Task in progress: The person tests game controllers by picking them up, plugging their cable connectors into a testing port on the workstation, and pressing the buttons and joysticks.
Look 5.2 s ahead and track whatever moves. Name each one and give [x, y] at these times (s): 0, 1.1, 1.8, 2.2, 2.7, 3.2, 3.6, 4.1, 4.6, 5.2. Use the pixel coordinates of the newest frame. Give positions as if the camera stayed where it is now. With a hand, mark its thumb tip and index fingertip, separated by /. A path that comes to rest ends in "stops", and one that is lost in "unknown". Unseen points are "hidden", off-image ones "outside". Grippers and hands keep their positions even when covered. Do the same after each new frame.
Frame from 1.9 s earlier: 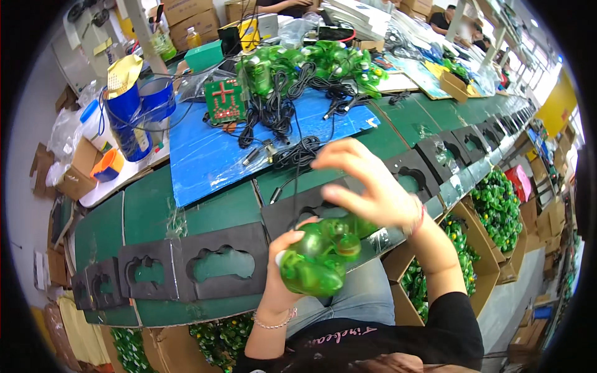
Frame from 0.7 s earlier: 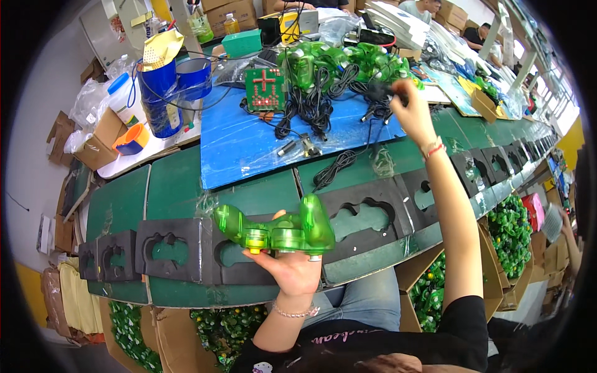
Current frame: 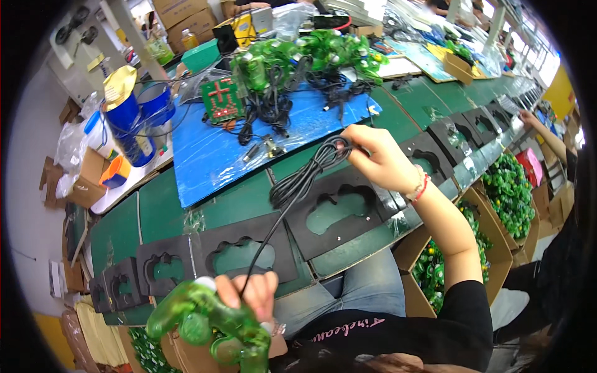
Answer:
translucent green game controller with black cable: [213, 322] [179, 345] [146, 343] [178, 327] [211, 314] [221, 317] [223, 316] [280, 278] [324, 231] [291, 241]
left hand: [213, 304]/[230, 304] [164, 330]/[180, 348] [141, 340]/[140, 331] [172, 324]/[187, 303] [197, 310]/[219, 292] [211, 318]/[225, 289] [214, 313]/[233, 287] [281, 284]/[256, 263] [286, 269]/[275, 226] [235, 261]/[256, 231]
right hand: [349, 158]/[341, 147] [367, 142]/[371, 139] [473, 249]/[468, 254] [306, 161]/[302, 175] [290, 157]/[289, 173] [287, 154]/[285, 169] [290, 169]/[281, 142] [295, 263]/[259, 220] [364, 219]/[344, 194] [323, 234]/[314, 210]

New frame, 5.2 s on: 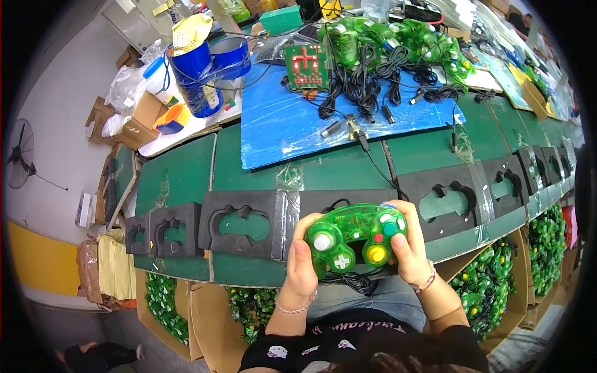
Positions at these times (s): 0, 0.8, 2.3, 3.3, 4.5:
translucent green game controller with black cable: [356, 235] [365, 241] [366, 242] [384, 262] [382, 251]
left hand: [296, 243]/[322, 215] [308, 251]/[331, 222] [360, 267]/[336, 215] [386, 299]/[356, 262] [357, 266]/[344, 219]
right hand: [391, 238]/[386, 208] [402, 251]/[396, 213] [403, 244]/[402, 214] [391, 276]/[392, 215] [389, 292]/[408, 224]

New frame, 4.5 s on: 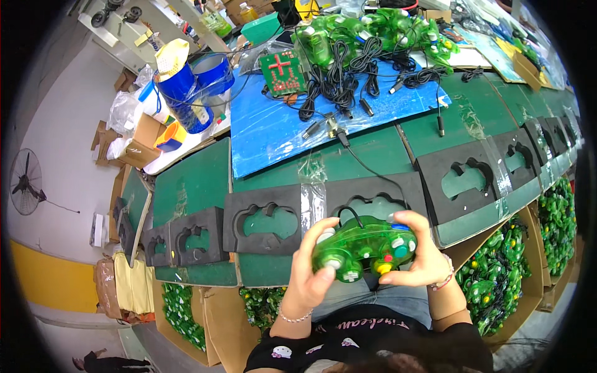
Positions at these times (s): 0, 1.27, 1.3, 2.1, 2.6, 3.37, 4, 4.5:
translucent green game controller with black cable: [364, 245] [320, 245] [317, 246] [315, 240] [330, 236] [325, 242] [424, 301] hidden
left hand: [335, 261]/[325, 216] [316, 259]/[284, 232] [313, 258]/[282, 231] [306, 249]/[287, 218] [309, 241]/[292, 216] [317, 253]/[294, 219] [372, 301]/[370, 254] [359, 265]/[364, 256]
right hand: [378, 286]/[390, 217] [344, 271]/[347, 201] [343, 271]/[345, 202] [349, 176]/[349, 137] [346, 144]/[350, 136] [350, 159]/[362, 151] [431, 320]/[425, 260] [530, 250]/[538, 228]

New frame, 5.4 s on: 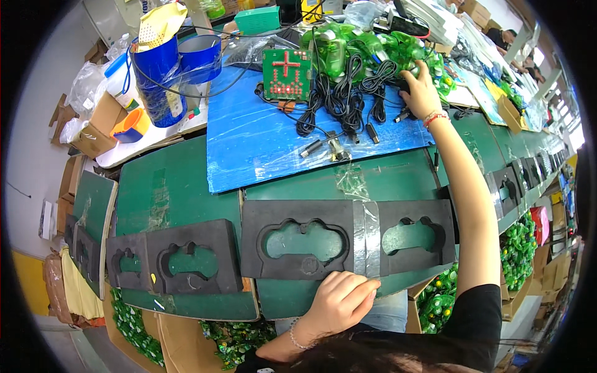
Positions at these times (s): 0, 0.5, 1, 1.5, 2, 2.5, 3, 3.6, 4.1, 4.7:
translucent green game controller with black cable: [410, 62] [411, 61] [463, 168] [412, 345] [357, 372] outside [270, 372] [269, 369] [306, 345] [314, 350]
left hand: [371, 292]/[377, 284] [378, 292]/[381, 285] [381, 291]/[382, 275] [412, 310]/[411, 272] outside/[350, 327] outside/[274, 333] [242, 364]/[266, 333] [232, 367]/[262, 331] [268, 363]/[296, 312] [277, 364]/[305, 314]
right hand: [403, 92]/[403, 73] [427, 74]/[429, 74] unknown

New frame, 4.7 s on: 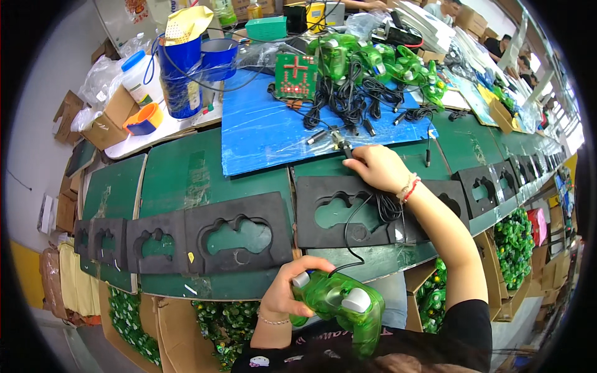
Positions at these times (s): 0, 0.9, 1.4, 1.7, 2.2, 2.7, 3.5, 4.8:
translucent green game controller with black cable: [340, 302] [357, 270] [367, 265] [370, 264] [379, 254] [352, 287] [375, 258] [355, 255]
small black bundle of ties: [458, 115] [454, 115] [465, 108] [407, 63] hidden hidden hidden hidden
left hand: [309, 317]/[329, 267] [344, 278]/[336, 242] [355, 274]/[348, 238] [360, 275]/[353, 239] [381, 281]/[359, 243] [333, 255]/[340, 229] [374, 274]/[346, 241] [347, 263]/[324, 240]
right hand: [347, 163]/[360, 165] [441, 119]/[447, 111] [460, 107]/[463, 110] [414, 82]/[416, 68] [400, 279]/[397, 233] [374, 254]/[366, 231] [410, 259]/[405, 228] [388, 263]/[382, 225]

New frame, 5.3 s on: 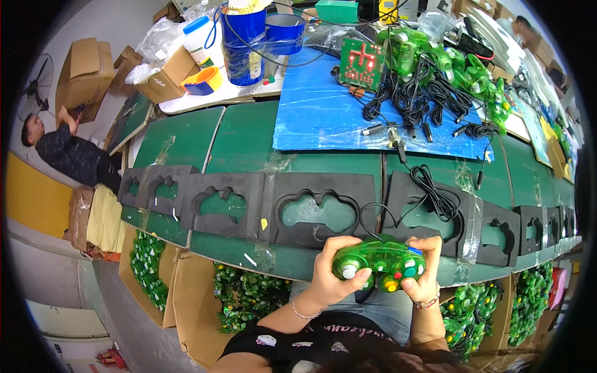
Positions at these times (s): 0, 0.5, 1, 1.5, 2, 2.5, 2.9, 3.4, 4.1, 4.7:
translucent green game controller with black cable: [379, 263] [377, 268] [370, 265] [386, 247] [382, 246] [382, 249] [385, 251] [398, 251] [411, 271] [417, 280]
left hand: [368, 271]/[355, 240] [368, 273]/[354, 242] [361, 272]/[345, 244] [326, 230]/[327, 187] [234, 2]/[232, 3] [237, 8]/[233, 9] [236, 6]/[233, 9] [269, 24]/[264, 23] [380, 245]/[387, 241] [380, 263]/[401, 260]
right hand: [400, 284]/[416, 241] [399, 284]/[418, 242] [388, 282]/[410, 245] [404, 267]/[428, 230] [393, 266]/[420, 234] [392, 274]/[416, 240] [394, 276]/[417, 242] [412, 272]/[431, 238] [440, 287]/[446, 244] [444, 294]/[450, 249]

